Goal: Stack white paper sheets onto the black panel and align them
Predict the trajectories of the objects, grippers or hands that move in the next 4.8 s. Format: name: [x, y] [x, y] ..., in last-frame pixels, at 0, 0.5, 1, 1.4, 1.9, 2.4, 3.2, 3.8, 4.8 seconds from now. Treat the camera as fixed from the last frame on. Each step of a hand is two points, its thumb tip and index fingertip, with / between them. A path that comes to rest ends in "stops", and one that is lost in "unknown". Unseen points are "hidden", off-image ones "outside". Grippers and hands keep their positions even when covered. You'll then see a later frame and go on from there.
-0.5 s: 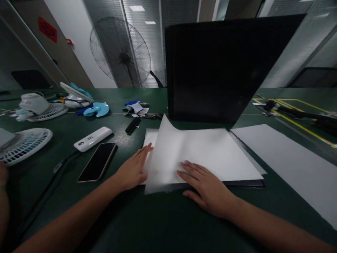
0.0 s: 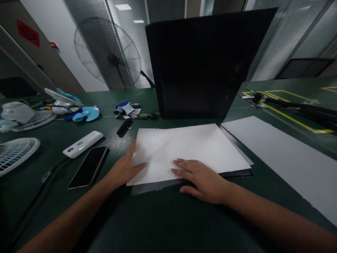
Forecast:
translucent white sheet: [282, 151] [282, 151] [282, 151] [282, 151] [279, 149] [188, 152] [186, 152] [184, 150] [184, 149]
left hand: [145, 162]/[133, 138] [143, 159]/[138, 137] [149, 189]/[153, 158] [149, 186]/[153, 157] [148, 186]/[153, 157] [151, 184]/[150, 148] [143, 162]/[147, 155] [130, 161]/[144, 154] [133, 168]/[148, 155]
right hand: [181, 191]/[172, 170] [203, 157]/[199, 145] [207, 150]/[214, 141] [221, 142]/[222, 135] [249, 139]/[249, 145] [183, 178]/[176, 168] [193, 180]/[185, 163] [202, 181]/[193, 176] [209, 174]/[203, 172]

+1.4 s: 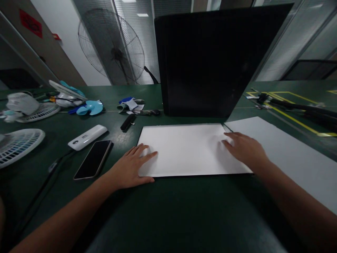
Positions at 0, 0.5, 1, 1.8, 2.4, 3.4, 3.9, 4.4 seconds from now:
translucent white sheet: [292, 151] [287, 148] [196, 147] [193, 148] [191, 145] [191, 144] hidden hidden
left hand: [153, 180]/[156, 152] [152, 179]/[157, 152] [155, 178]/[154, 143] [147, 156]/[151, 150] [134, 155]/[148, 149] [137, 162]/[152, 150] [154, 167]/[161, 149] [154, 166]/[161, 156]
right hand: [225, 140]/[226, 134] [253, 139]/[252, 144] [186, 174]/[180, 164] [196, 176]/[188, 159] [206, 177]/[197, 171] [213, 170]/[208, 168] unknown

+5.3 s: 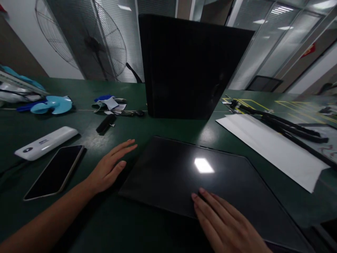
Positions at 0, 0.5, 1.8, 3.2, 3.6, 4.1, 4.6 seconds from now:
black flat panel: [203, 186] [173, 147] stops
translucent white sheet: hidden hidden [263, 138] [257, 139] [247, 139] [183, 150] [175, 148]
translucent white sheet: [271, 144] [271, 144] [233, 156] [173, 147] [173, 147] hidden hidden
left hand: [127, 161]/[136, 147] [127, 162]/[130, 150] [130, 155]/[130, 143] [130, 156]/[132, 146] [132, 158]/[133, 145] [126, 152]/[129, 142] [127, 155]/[131, 144]
right hand: [208, 228]/[194, 209] [221, 130]/[224, 124] [203, 153]/[198, 150] [237, 138]/[239, 138] [235, 134]/[237, 137] [176, 176]/[169, 166] [213, 138]/[213, 132]

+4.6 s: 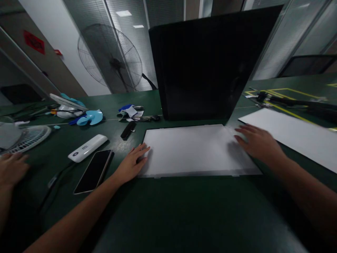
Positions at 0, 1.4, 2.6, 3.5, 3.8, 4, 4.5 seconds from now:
opaque white sheet: [295, 135] [295, 135] [281, 157] [182, 148] stops
right hand: [236, 139]/[236, 132] [197, 180]/[185, 172] [246, 149]/[247, 154] [199, 176]/[190, 159] [198, 178]/[189, 157] [199, 176]/[189, 160] [202, 175]/[194, 161]

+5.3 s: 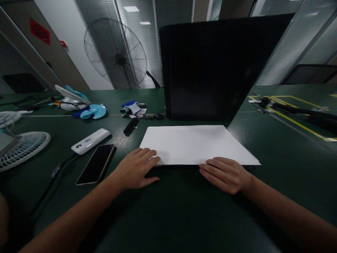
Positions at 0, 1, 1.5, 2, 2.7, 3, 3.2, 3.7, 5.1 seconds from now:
black flat panel: [192, 148] [203, 151] [223, 164] [327, 185] outside outside outside [306, 167] [214, 169]
opaque white sheet: [192, 145] [212, 149] [237, 165] outside outside outside outside outside outside
translucent white sheet: hidden hidden hidden hidden hidden hidden hidden [300, 158] [282, 144]
left hand: [157, 174]/[160, 160] [167, 175]/[179, 168] [168, 184]/[177, 180] [243, 156]/[246, 155] [264, 136]/[262, 137] [264, 134]/[265, 135] [263, 135]/[260, 137] [251, 145]/[262, 147] [172, 196]/[188, 180]
right hand: [209, 175]/[202, 173] [226, 175]/[215, 170] [256, 204]/[237, 192] unknown

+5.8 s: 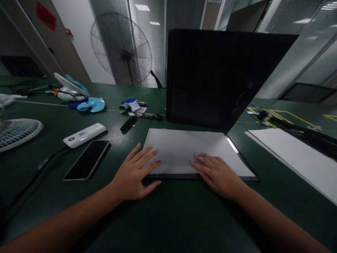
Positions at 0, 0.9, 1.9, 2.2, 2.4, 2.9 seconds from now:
opaque white sheet: [298, 155] [298, 155] [282, 169] [205, 153] [204, 158] [201, 158]
left hand: [158, 182]/[164, 158] [157, 178]/[160, 157] [156, 178]/[159, 156] [155, 171]/[148, 143] [154, 165]/[144, 139] [157, 179]/[155, 157]
right hand: [203, 175]/[192, 163] [249, 150]/[252, 151] [250, 152]/[253, 152] [200, 178]/[195, 170] [198, 182]/[191, 172] [209, 172]/[202, 163]

